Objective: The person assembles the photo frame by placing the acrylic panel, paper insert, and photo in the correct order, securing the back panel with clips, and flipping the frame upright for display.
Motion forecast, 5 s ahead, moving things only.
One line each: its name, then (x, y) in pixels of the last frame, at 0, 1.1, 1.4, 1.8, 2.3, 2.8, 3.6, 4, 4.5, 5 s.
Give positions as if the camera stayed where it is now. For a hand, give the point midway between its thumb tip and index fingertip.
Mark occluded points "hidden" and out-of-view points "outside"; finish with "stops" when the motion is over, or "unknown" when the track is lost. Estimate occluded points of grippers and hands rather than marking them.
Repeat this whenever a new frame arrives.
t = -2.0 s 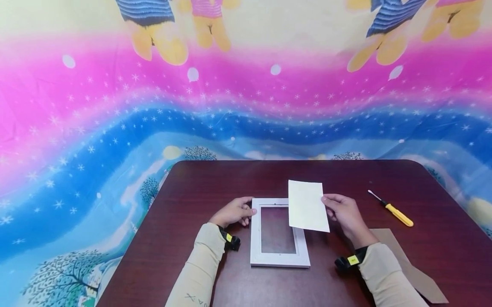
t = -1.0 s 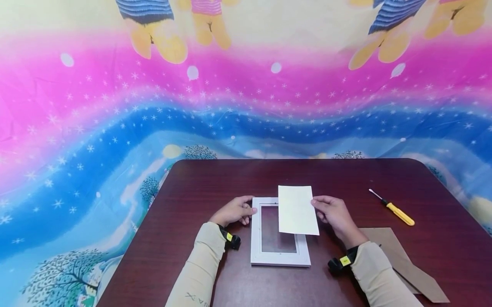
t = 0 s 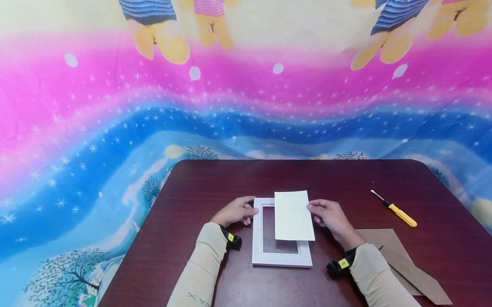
white paper sheet: (293, 216) (283, 223) (282, 224) (281, 225) stops
right hand: (309, 207) (299, 212) (299, 213) (297, 215) (297, 216) (296, 215) (296, 215) (296, 216) (295, 215) (294, 208)

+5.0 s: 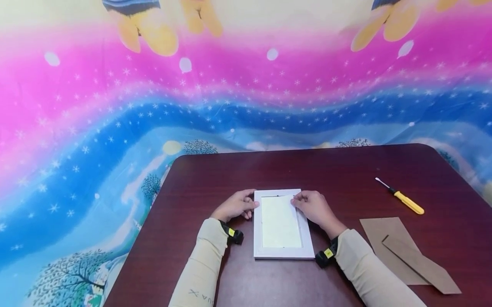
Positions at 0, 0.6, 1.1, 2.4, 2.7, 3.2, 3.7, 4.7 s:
right hand: (296, 201) (296, 201) (296, 200) (296, 200) (297, 201) (307, 202) (315, 206) (343, 210)

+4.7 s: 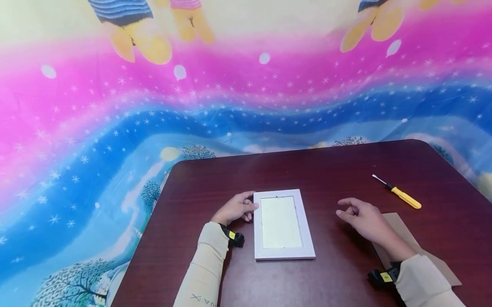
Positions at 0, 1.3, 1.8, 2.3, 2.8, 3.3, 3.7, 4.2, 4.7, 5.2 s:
brown back panel with stand: (397, 244) (397, 244) (397, 244) (397, 244) (397, 244) (393, 244) (393, 244) (389, 235) (386, 226) (378, 223)
right hand: (340, 208) (368, 226) (380, 232) (386, 236) (394, 244) (395, 244) (396, 244) (391, 234) (387, 224) (380, 222)

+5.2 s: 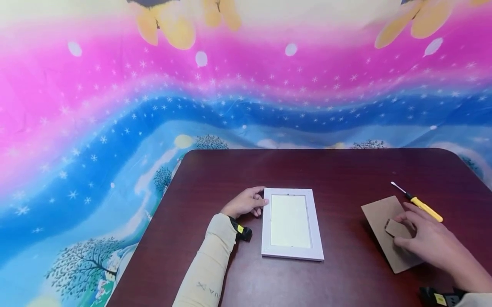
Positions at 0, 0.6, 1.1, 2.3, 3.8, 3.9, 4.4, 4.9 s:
brown back panel with stand: (397, 232) (396, 229) (395, 229) (397, 234) (389, 230) (389, 230) (388, 225) (386, 227)
right hand: (399, 231) (399, 229) (398, 229) (400, 222) (393, 218) (394, 218) (404, 214) (403, 215)

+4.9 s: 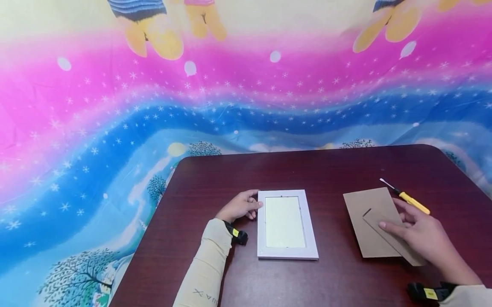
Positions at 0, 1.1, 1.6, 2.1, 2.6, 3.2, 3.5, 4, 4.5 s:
brown back panel with stand: (374, 222) (367, 225) (367, 220) (361, 217) (347, 219) (336, 220) (331, 220) (320, 222) (308, 222)
right hand: (390, 210) (384, 212) (383, 209) (377, 205) (363, 206) (352, 208) (347, 209) (335, 211) (324, 212)

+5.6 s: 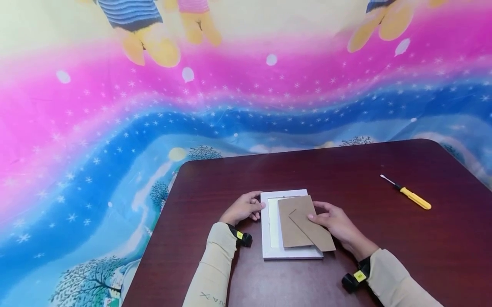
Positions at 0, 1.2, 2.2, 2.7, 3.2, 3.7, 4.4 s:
brown back panel with stand: (298, 222) (292, 220) (287, 219) stops
right hand: (314, 209) (306, 210) (301, 208) (300, 211) (299, 211) (297, 214) (296, 218)

